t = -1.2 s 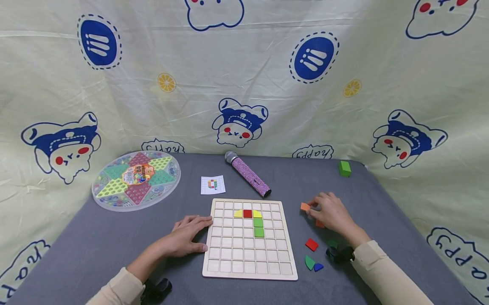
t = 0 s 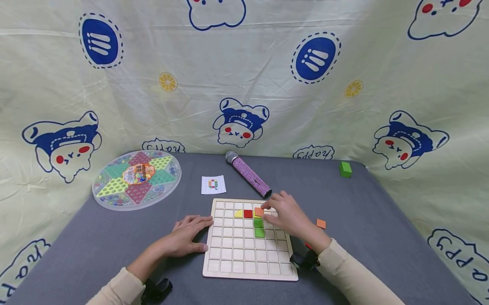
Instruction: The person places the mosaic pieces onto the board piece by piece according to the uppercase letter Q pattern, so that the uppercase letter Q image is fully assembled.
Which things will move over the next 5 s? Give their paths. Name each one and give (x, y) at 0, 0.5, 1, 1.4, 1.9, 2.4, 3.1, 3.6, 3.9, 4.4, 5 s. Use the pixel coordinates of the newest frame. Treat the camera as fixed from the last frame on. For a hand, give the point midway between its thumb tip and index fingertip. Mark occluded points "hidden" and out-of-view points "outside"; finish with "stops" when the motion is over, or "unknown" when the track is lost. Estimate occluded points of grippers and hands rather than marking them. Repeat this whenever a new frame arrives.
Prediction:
orange square tile: (259, 212) (246, 213) (239, 217) (239, 219) stops
right hand: (270, 213) (257, 214) (250, 217) (249, 219) (249, 220) (251, 218) (286, 212) (314, 216) (322, 218) (327, 222) (329, 224)

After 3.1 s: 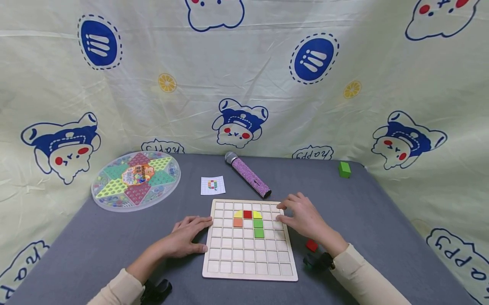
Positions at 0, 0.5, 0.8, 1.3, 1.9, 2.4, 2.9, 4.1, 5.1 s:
orange square tile: hidden hidden hidden (320, 224) (320, 223) (319, 223) (301, 217) (249, 223) (238, 230)
right hand: (285, 213) (313, 216) (321, 218) (327, 222) (328, 224) (329, 223) (310, 217) (260, 223) (249, 229)

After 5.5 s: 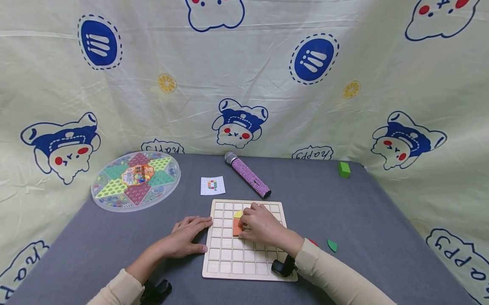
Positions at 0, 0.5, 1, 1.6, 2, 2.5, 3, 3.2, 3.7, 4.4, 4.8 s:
right hand: (248, 230) (248, 231) (250, 229) (267, 226) (291, 226) (317, 231) (333, 238) (336, 242) (340, 247) (341, 247) (336, 244)

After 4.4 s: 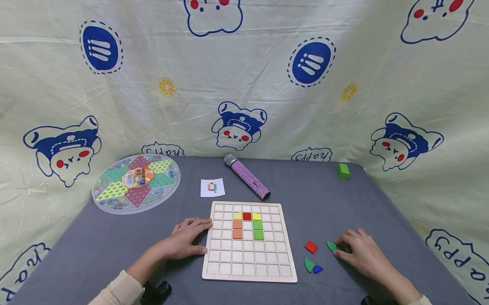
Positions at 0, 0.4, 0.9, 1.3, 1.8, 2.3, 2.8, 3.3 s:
green quarter-circle tile: (332, 246) (326, 243) (305, 239) (283, 241) (259, 241) (245, 244) (239, 244) (237, 243)
right hand: (340, 248) (335, 245) (315, 241) (293, 242) (271, 241) (257, 243) (250, 243) (249, 243)

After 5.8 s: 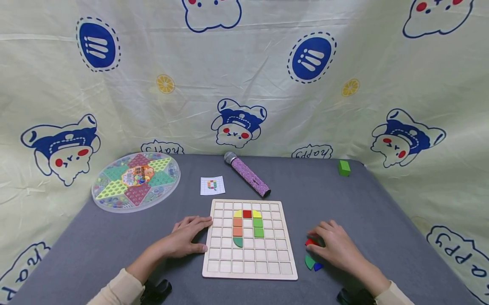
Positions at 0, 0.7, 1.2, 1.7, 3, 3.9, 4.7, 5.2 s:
red square tile: (310, 243) (312, 243) (312, 242) (309, 241) (262, 240) (250, 242) stops
right hand: (314, 239) (321, 243) (323, 244) (319, 240) (273, 239) (262, 240) stops

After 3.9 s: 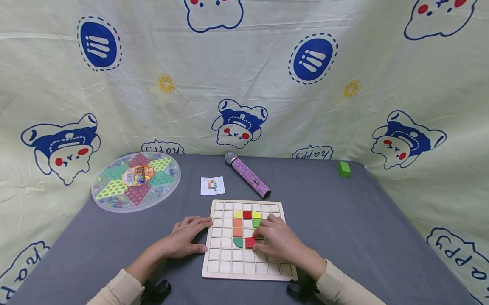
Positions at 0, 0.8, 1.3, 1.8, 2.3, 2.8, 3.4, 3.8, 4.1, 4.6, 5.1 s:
green quarter-circle tile: (310, 264) (310, 264) (310, 264) (310, 264) (310, 264) (310, 263) (310, 262) (308, 258) (308, 257) (306, 257) (303, 254)
right hand: (262, 241) (260, 241) (262, 239) (277, 236) (299, 245) (309, 256) (315, 261) (318, 257) (316, 257) (310, 258) (308, 253)

